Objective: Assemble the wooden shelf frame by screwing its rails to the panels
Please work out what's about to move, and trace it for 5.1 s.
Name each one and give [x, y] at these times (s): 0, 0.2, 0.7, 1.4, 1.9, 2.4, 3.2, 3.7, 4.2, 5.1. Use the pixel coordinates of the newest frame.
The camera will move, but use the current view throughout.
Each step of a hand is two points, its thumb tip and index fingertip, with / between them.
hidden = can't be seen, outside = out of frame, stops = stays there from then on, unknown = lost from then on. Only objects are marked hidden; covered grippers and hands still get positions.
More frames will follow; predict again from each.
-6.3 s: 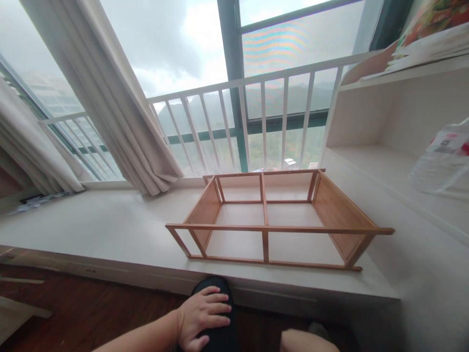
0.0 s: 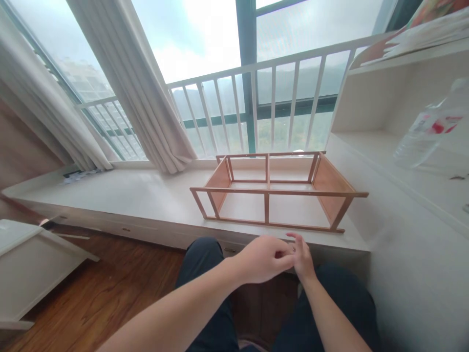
left hand: [297, 262]/[276, 268] [281, 249]/[278, 257] [282, 216]/[282, 225] [270, 195]/[271, 203] [271, 194]/[272, 202] stops
right hand: [301, 235]/[287, 235] [298, 235]/[289, 227] [279, 218]/[283, 205] [278, 216]/[276, 205] [276, 214]/[271, 203] [273, 210]/[269, 198] [272, 210]/[269, 199] [272, 210]/[272, 205] [269, 211]/[271, 203] [275, 210]/[272, 202]

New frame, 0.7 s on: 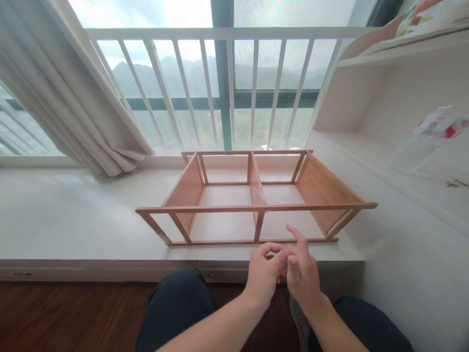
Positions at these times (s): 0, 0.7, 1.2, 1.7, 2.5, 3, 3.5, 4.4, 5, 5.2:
silver L-shaped hex key: hidden [279, 235] [277, 231] [273, 227] stops
left hand: [290, 247]/[286, 255] [272, 218]/[273, 229] [273, 215]/[274, 226] stops
right hand: [290, 254]/[287, 227] [282, 245]/[283, 232] [280, 243]/[277, 231] [275, 237]/[272, 223] [273, 236]/[272, 225] [273, 237]/[276, 233] [270, 238]/[274, 229] [277, 235]/[276, 229] [270, 237]/[276, 230] [271, 237]/[279, 226]

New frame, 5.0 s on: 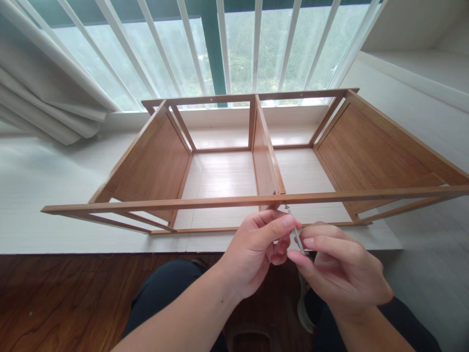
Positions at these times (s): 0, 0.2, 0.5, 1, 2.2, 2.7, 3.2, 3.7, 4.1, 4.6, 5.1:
right hand: [289, 250]/[305, 247] [291, 249]/[312, 242] [292, 246]/[313, 243] [296, 245]/[314, 248] [297, 246]/[316, 242] [294, 247]/[308, 253] [293, 248]/[315, 244] [293, 245]/[309, 251] [289, 246]/[302, 249] [290, 248]/[312, 238] [293, 244]/[311, 243]

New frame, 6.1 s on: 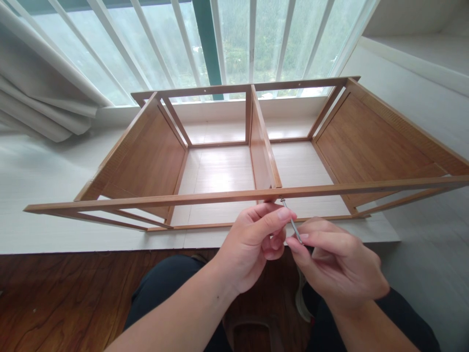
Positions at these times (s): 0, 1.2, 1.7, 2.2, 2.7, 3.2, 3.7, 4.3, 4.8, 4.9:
right hand: [286, 241]/[298, 245] [296, 238]/[308, 243] [290, 241]/[302, 246] [290, 243]/[310, 236] [294, 240]/[309, 243] [285, 245]/[300, 251] [292, 241]/[314, 235] [294, 237]/[305, 244] [286, 246]/[299, 248] [290, 246]/[304, 243]

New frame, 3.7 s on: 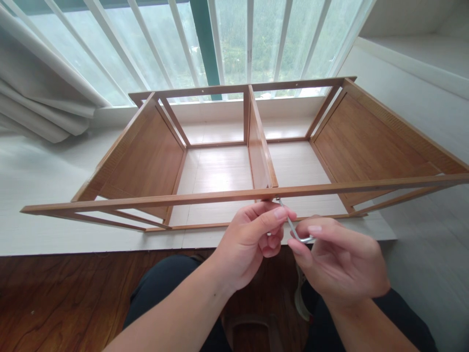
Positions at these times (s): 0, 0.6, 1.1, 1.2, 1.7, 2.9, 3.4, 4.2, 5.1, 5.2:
right hand: [288, 240]/[309, 234] [291, 237]/[301, 243] [283, 245]/[295, 247] [287, 245]/[299, 242] [291, 237]/[307, 235] [289, 244]/[300, 236] [292, 241]/[309, 236] [284, 243]/[291, 245] [290, 243]/[306, 236] [289, 243]/[304, 236]

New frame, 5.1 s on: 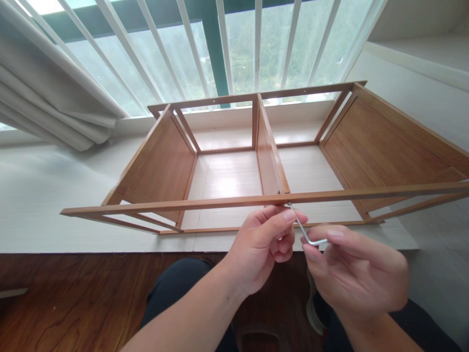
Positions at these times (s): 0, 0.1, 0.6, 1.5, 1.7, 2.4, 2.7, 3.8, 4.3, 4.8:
right hand: [302, 248]/[320, 241] [301, 248]/[317, 241] [295, 246]/[306, 252] [299, 244]/[315, 245] [300, 245]/[316, 247] [294, 250]/[302, 260] [298, 247]/[320, 235] [294, 247]/[301, 249] [294, 247]/[300, 248] [299, 249]/[309, 245]

